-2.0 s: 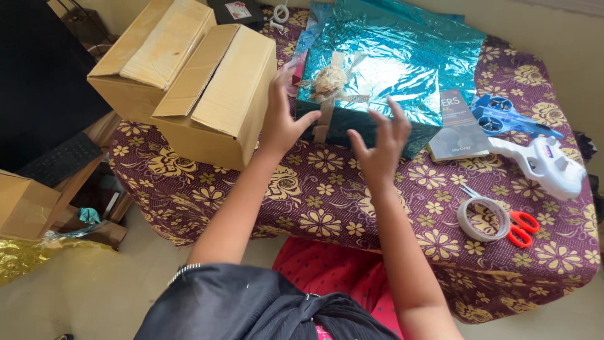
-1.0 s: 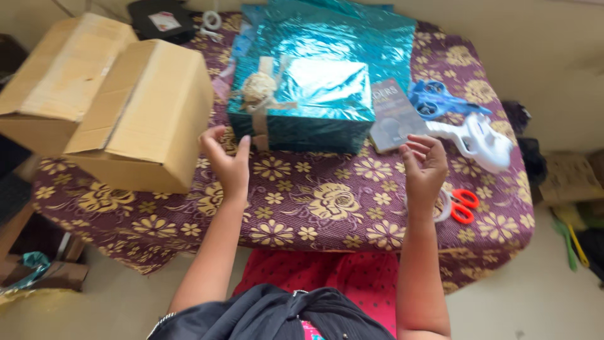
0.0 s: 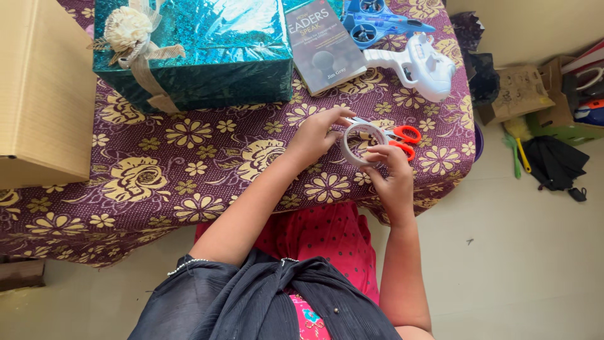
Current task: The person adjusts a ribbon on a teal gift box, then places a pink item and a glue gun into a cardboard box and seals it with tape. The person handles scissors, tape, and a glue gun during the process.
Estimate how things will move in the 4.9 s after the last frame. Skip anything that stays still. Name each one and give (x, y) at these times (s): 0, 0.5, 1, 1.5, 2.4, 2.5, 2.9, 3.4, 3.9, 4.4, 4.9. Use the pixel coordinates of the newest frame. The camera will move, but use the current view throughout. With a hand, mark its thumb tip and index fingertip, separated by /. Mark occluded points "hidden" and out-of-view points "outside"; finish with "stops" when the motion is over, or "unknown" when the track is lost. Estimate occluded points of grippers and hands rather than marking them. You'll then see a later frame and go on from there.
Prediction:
roll of clear tape: (364, 144) (330, 140) (305, 127) (300, 129) (295, 137) (296, 139) (302, 141) stops
red-handled scissors: (391, 137) (391, 137) (391, 137) (391, 137) (391, 137) (391, 137) (387, 140) (376, 133) (352, 118) (354, 114) (355, 112)
left hand: (341, 134)/(352, 112) (300, 136)/(302, 121) (272, 147)/(259, 131) (301, 146)/(278, 107) (292, 142)/(301, 99) (293, 139)/(302, 97) (299, 143)/(314, 101) (302, 145)/(321, 97) (301, 144)/(321, 94) stops
right hand: (363, 167)/(371, 150) (340, 165)/(345, 136) (316, 152)/(315, 118) (313, 153)/(311, 122) (296, 157)/(308, 128) (319, 154)/(331, 129) (398, 150)/(398, 133) (385, 148)/(380, 125) (362, 129)/(352, 111) (367, 121)/(354, 107) (365, 119)/(354, 105)

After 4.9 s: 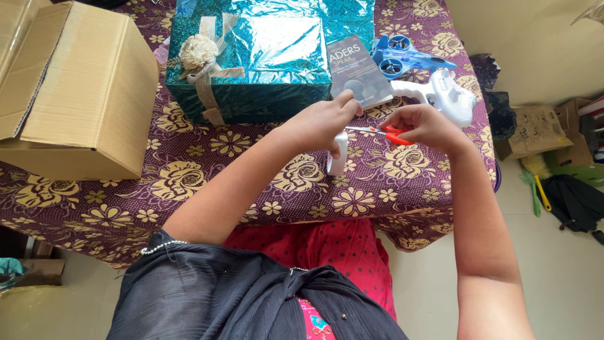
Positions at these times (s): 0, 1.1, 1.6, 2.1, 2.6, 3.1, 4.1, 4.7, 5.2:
roll of clear tape: (337, 154) (336, 152) (377, 144) (367, 157) stops
red-handled scissors: (383, 133) (429, 170) stops
left hand: (332, 160)/(357, 113) (337, 157)/(341, 105) (257, 162)/(240, 135) (214, 158)/(201, 147) (207, 143)/(179, 119) (212, 127)/(173, 64) (205, 108)/(174, 79) stops
right hand: (393, 140)/(382, 127) (347, 177)/(356, 148) (374, 157)/(376, 144) (221, 166)/(223, 141) (228, 149)/(232, 135) (238, 151)/(238, 146) (224, 129)/(228, 124) (212, 117)/(214, 117) (210, 114)/(213, 115)

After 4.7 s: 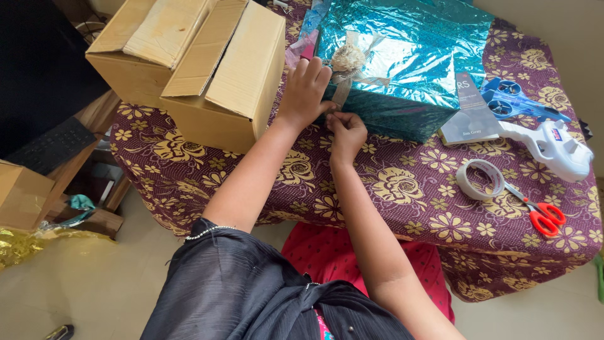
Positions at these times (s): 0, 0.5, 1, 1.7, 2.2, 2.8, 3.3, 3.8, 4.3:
right hand: (331, 115)/(333, 115) (331, 112)/(333, 113) (330, 109)/(334, 114) (328, 108)/(335, 113) (328, 109)/(333, 113) (328, 110)/(336, 115) (335, 109)/(362, 98) (331, 113)/(376, 83) (332, 113)/(374, 83)

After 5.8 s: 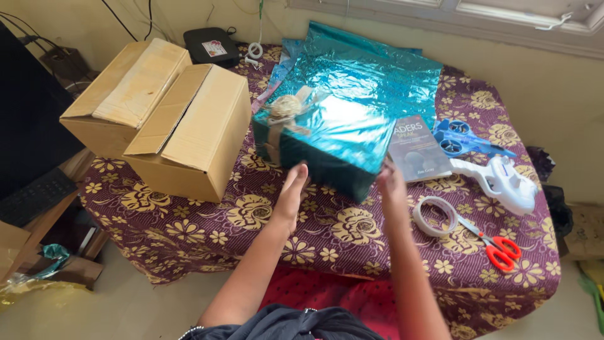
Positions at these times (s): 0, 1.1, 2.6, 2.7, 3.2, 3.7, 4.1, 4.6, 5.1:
teal foil-wrapped gift box with ribbon: (326, 140) (295, 147) (300, 144) stops
cardboard box with loose top flaps: (191, 130) (191, 130) (181, 125) (175, 118) (234, 89) (418, 119) (396, 151) (385, 145) (385, 145)
left hand: (302, 167)/(303, 163) (256, 167)/(257, 153) (137, 157)/(125, 154) (137, 160)/(123, 156) (177, 150)/(150, 134) (381, 179)/(344, 146) (386, 197)/(353, 167) (374, 221)/(342, 183) (243, 180)/(238, 167)
right hand: (386, 166)/(376, 157) (321, 204)/(341, 186) (196, 153)/(218, 135) (191, 153)/(216, 129) (254, 158)/(286, 109) (452, 182)/(454, 155) (437, 190)/(438, 164) (428, 190)/(450, 172) (298, 224)/(341, 180)

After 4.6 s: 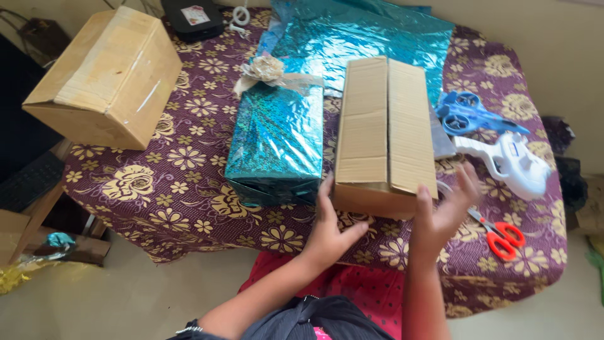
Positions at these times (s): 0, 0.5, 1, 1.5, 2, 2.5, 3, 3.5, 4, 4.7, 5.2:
teal foil-wrapped gift box with ribbon: (278, 134) (278, 134) (277, 137) (208, 131) (185, 128) stops
small magenta box: hidden hidden hidden hidden (273, 82) (273, 82) (273, 82) (284, 82) (289, 106) (275, 158) (302, 189)
sheer pink pouch: (263, 79) (263, 79) (263, 79) (263, 79) (263, 79) (263, 79) (263, 79) (276, 70) (281, 94) (267, 143) (270, 149)
left hand: (365, 223)/(331, 178) (221, 176)/(218, 160) (220, 186)/(230, 154) (143, 191)/(157, 152) (119, 175)/(127, 155) (272, 192)/(257, 177) (290, 101)/(278, 93) (295, 92)/(275, 71) (296, 116)/(283, 94) (279, 175)/(271, 146) (270, 171)/(276, 157)
right hand: (428, 191)/(455, 172) (281, 224)/(329, 177) (290, 202)/(321, 170) (217, 213)/(255, 156) (188, 217)/(226, 149) (292, 266)/(264, 221) (319, 133)/(310, 114) (327, 115)/(312, 94) (322, 151)/(308, 124) (273, 165)/(287, 136) (305, 196)/(314, 168)

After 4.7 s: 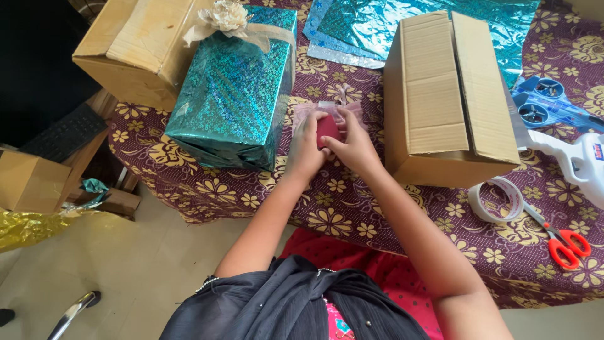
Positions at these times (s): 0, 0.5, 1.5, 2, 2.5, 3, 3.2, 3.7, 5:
small magenta box: (327, 130) (356, 167) (355, 170) (351, 135) (348, 139) (341, 135) (334, 138) (343, 132) (331, 143)
sheer pink pouch: (326, 115) (330, 122) (347, 132) (350, 133) (334, 139) (325, 141) (326, 135) (332, 123) (322, 142)
left hand: (328, 149)/(324, 117) (320, 144)/(328, 130) (331, 113)/(342, 113) (337, 112)/(351, 105) (334, 112)/(352, 102) (335, 110)/(351, 103) (321, 108)/(336, 94) (329, 121)/(313, 97) (343, 159)/(305, 93)
right hand: (324, 138)/(340, 107) (358, 174)/(369, 144) (350, 182)/(367, 158) (355, 149)/(363, 123) (351, 148)/(346, 121) (341, 146)/(345, 123) (339, 151)/(349, 124) (337, 149)/(356, 119) (360, 162)/(369, 132)

